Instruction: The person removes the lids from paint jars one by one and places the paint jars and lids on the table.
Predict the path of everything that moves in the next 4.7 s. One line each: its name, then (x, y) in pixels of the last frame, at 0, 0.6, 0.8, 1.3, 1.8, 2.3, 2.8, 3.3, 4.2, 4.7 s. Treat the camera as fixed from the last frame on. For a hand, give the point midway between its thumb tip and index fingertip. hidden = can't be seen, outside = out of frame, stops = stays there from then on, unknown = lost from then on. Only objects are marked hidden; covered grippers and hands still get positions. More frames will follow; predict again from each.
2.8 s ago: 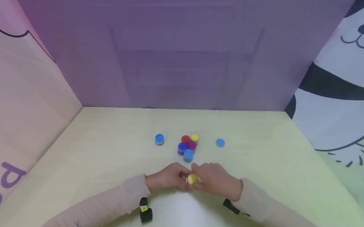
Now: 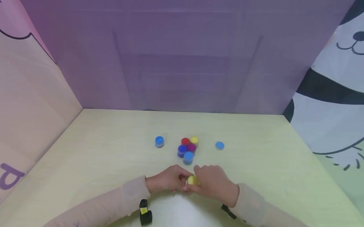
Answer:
yellow paint jar: (192, 183) (192, 184) (191, 184) (191, 184) (191, 183) (191, 183) (191, 183) (190, 182) (189, 180) (183, 174)
yellow jar lid: (192, 180) (192, 180) (193, 181) (192, 181) (192, 180) (192, 179) (192, 179) (192, 178) (201, 172) (207, 166)
left hand: (195, 186) (195, 187) (194, 187) (194, 185) (195, 185) (195, 186) (194, 186) (194, 185) (193, 184) (186, 178)
right hand: (192, 184) (192, 183) (193, 183) (191, 185) (192, 183) (194, 182) (192, 182) (193, 182) (203, 176) (208, 169)

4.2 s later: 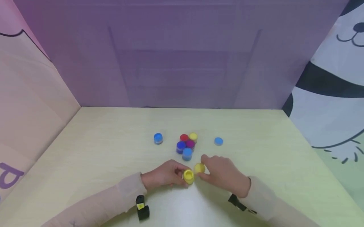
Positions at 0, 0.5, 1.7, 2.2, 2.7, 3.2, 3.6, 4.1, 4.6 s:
yellow paint jar: (188, 177) (182, 171) (159, 155) (151, 148) (147, 143) (147, 139) (149, 138) stops
yellow jar lid: (200, 168) (206, 163) (226, 150) (229, 145) (229, 143) stops
left hand: (192, 180) (185, 174) (162, 157) (153, 150) (149, 144) (149, 141) (151, 140) stops
right hand: (201, 172) (207, 166) (227, 151) (230, 147) (230, 144) (228, 142) (211, 150) (194, 155) (190, 157)

